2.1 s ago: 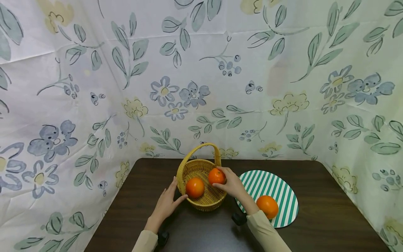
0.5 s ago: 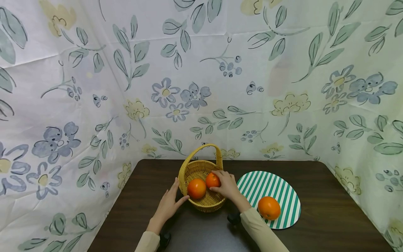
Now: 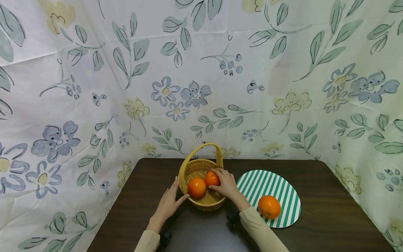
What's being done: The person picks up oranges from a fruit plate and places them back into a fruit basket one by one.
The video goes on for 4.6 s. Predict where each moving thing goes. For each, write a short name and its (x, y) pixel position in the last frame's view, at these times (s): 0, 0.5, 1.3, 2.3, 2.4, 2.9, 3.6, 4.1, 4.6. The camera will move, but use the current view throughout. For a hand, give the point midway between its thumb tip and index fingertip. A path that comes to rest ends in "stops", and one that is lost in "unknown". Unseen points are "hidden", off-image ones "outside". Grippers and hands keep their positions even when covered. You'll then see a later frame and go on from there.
right hand: (210, 179) (211, 179) (214, 179) (224, 180) (224, 180) (233, 180) (245, 184) (251, 186) (257, 190)

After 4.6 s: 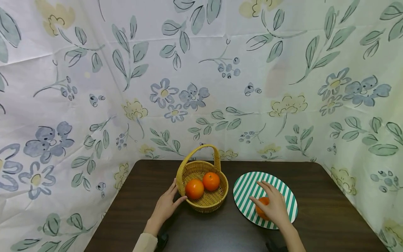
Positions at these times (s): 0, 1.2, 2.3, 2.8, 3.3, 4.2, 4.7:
large orange: (266, 209) (266, 209) (265, 208) (263, 204) (256, 201) (249, 198) (243, 195)
right hand: (254, 191) (261, 202) (262, 205) (259, 202) (253, 200) (246, 196) (239, 195)

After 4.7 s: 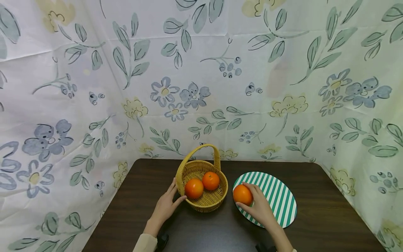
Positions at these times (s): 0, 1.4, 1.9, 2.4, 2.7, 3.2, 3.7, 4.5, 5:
large orange: (243, 195) (229, 188) (223, 188) (217, 189) (214, 190) (212, 191) (211, 192) stops
right hand: (239, 194) (225, 188) (220, 188) (213, 188) (211, 190) (208, 191) stops

